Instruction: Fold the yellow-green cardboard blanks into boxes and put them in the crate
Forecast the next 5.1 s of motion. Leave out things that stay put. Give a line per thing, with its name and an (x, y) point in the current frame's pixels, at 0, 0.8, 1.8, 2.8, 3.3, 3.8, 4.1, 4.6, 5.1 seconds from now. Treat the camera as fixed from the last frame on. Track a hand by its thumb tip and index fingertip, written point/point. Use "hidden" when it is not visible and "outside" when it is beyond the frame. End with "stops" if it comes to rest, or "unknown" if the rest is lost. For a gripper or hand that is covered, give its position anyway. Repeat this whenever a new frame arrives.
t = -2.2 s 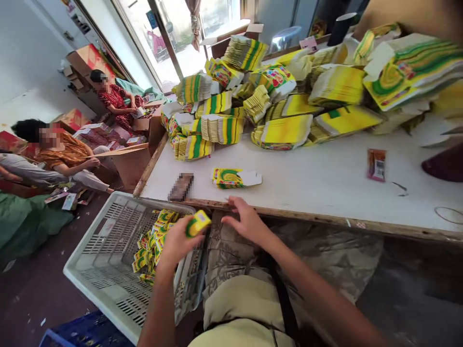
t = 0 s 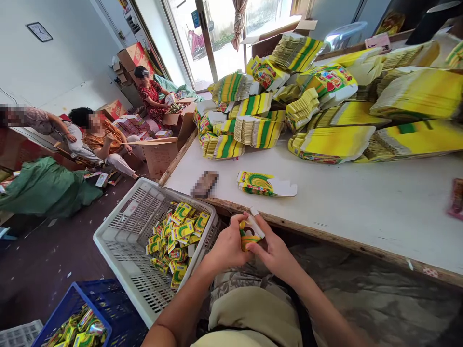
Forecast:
yellow-green cardboard box blank: (262, 183) (262, 183) (226, 217) (244, 220) (236, 222) (241, 222) (237, 221) (253, 231) (267, 242)
left hand: (250, 251)/(248, 221) (249, 243)/(249, 221) (212, 206)/(225, 203) (241, 223)/(248, 209) (225, 214)/(242, 210) (242, 228)/(239, 211) (248, 216)/(236, 212) (244, 244)/(243, 203) (273, 260)/(269, 226)
right hand: (248, 239)/(246, 214) (254, 241)/(249, 230) (238, 237)/(241, 218) (245, 231)/(258, 227) (244, 243)/(253, 225) (251, 234)/(252, 226) (242, 239)/(245, 236) (274, 235)/(265, 237) (261, 229)/(255, 217)

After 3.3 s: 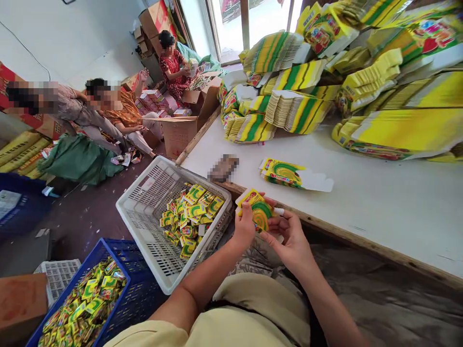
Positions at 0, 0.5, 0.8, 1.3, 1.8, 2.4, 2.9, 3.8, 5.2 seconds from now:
yellow-green cardboard box blank: (255, 209) (262, 211) (257, 209) (276, 222) (288, 235) (275, 218) (270, 222) hidden hidden
yellow-green cardboard box blank: (288, 173) (288, 173) (288, 173) (288, 173) (288, 173) (288, 173) (288, 173) (283, 169) (263, 202)
left hand: (245, 200)/(262, 198) (263, 217)/(260, 199) (271, 205)/(256, 199) (265, 233)/(267, 191) (291, 253)/(292, 219) (271, 234)/(269, 212) (262, 234)/(266, 213) (252, 200)/(250, 181) (256, 187)/(277, 185)
right hand: (261, 231)/(273, 215) (271, 224)/(272, 216) (259, 227)/(262, 225) (299, 229)/(287, 230) (283, 220)/(276, 207) (280, 226)/(274, 211) (270, 229)/(269, 223) (292, 180)/(291, 172) (276, 226)/(292, 216)

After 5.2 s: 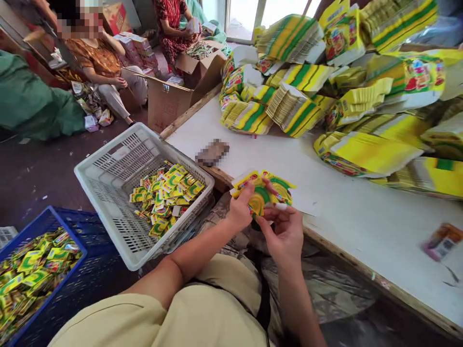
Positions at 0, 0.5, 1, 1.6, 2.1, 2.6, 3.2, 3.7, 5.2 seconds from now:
yellow-green cardboard box blank: (253, 194) (259, 198) (244, 197) (277, 201) (283, 219) (275, 224) (265, 210) (267, 214) hidden
yellow-green cardboard box blank: (281, 188) (281, 188) (281, 188) (281, 188) (281, 188) (281, 188) (281, 188) (281, 188) (270, 220)
left hand: (251, 178)/(267, 179) (261, 200)/(274, 193) (246, 185)/(253, 192) (264, 194)/(272, 197) (274, 239)/(283, 206) (271, 245)/(284, 214) (258, 219)/(260, 201) (260, 223)/(264, 204) (272, 231)/(287, 212)
right hand: (259, 217)/(275, 210) (255, 213)/(270, 211) (242, 224)/(255, 204) (285, 218)/(284, 219) (301, 223)/(340, 208) (275, 225)/(280, 204) (264, 221)/(263, 204) (261, 226)/(267, 208) (251, 218)/(263, 210)

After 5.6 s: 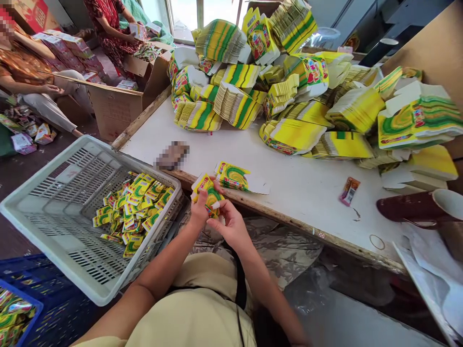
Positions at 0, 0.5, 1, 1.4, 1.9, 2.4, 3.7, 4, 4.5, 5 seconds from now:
yellow-green cardboard box blank: (208, 194) (212, 193) (219, 198) (224, 208) (231, 209) (228, 200) hidden hidden hidden hidden
yellow-green cardboard box blank: (237, 177) (237, 177) (237, 177) (237, 177) (237, 177) (237, 177) (236, 173) (228, 179) (204, 193) (217, 192)
left hand: (201, 187)/(212, 180) (224, 198)/(216, 182) (217, 190)/(220, 195) (228, 236)/(228, 188) (227, 221)/(236, 197) (221, 213)/(225, 192) (178, 194)/(170, 179) (225, 209)/(223, 186) (205, 191)/(205, 183) (192, 180)/(208, 184)
right hand: (206, 221)/(214, 210) (217, 210)/(220, 200) (223, 205)/(231, 211) (236, 216)/(226, 218) (236, 203)/(227, 195) (234, 206)/(234, 192) (241, 182)/(247, 181) (232, 193)/(238, 196) (213, 211)/(218, 204) (238, 200)/(234, 201)

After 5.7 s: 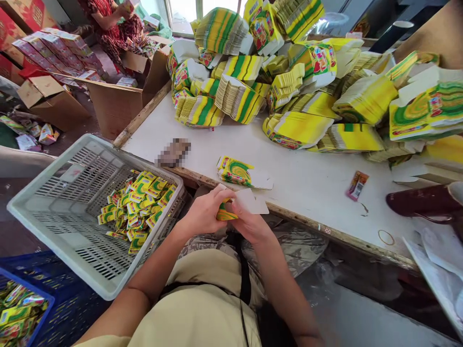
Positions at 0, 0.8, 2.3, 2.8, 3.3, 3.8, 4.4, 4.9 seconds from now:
yellow-green cardboard box blank: (230, 207) (222, 200) hidden hidden hidden hidden hidden hidden
yellow-green cardboard box blank: (239, 173) (239, 173) (211, 193) (213, 195) (202, 191) (220, 189) (237, 206) (237, 211)
left hand: (223, 219)/(234, 198) (221, 211)/(222, 191) (205, 194)/(216, 182) (207, 196)/(221, 180) (199, 180)/(209, 179) (210, 182)/(216, 180) (233, 221)/(239, 193) (231, 221)/(242, 199)
right hand: (230, 202)/(221, 188) (230, 211)/(223, 202) (216, 209)/(226, 207) (217, 209)/(225, 208) (206, 218)/(216, 207) (234, 202)/(237, 208) (244, 202)/(244, 183) (244, 202)/(236, 187)

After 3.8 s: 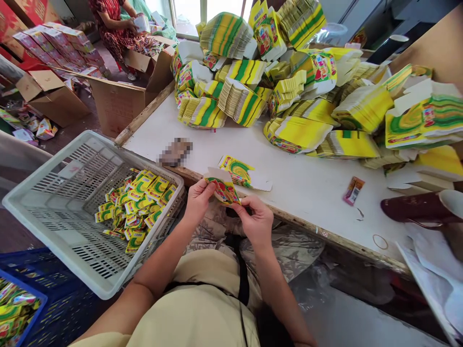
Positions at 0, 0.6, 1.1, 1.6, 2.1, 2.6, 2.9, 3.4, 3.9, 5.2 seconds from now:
yellow-green cardboard box blank: (223, 189) (239, 206) (239, 211) (233, 200) (231, 202) (229, 201) (220, 199) hidden hidden hidden
yellow-green cardboard box blank: (239, 172) (239, 172) (239, 172) (239, 172) (239, 172) (239, 172) (239, 172) (240, 169) (238, 171) (211, 187)
left hand: (213, 181)/(219, 180) (234, 221)/(241, 193) (232, 221)/(244, 199) (224, 214)/(230, 194) (225, 213)/(229, 195) (226, 213)/(229, 193) (216, 210)/(220, 192) (198, 202)/(195, 186) (230, 207)/(230, 196) (200, 183)/(217, 176)
right hand: (236, 202)/(239, 208) (247, 202)/(247, 184) (247, 203)/(238, 187) (237, 207)/(240, 188) (232, 211)/(230, 203) (232, 212)/(234, 192) (223, 205)/(229, 184) (245, 178)/(250, 175) (245, 183)/(248, 180) (215, 210)/(217, 202)

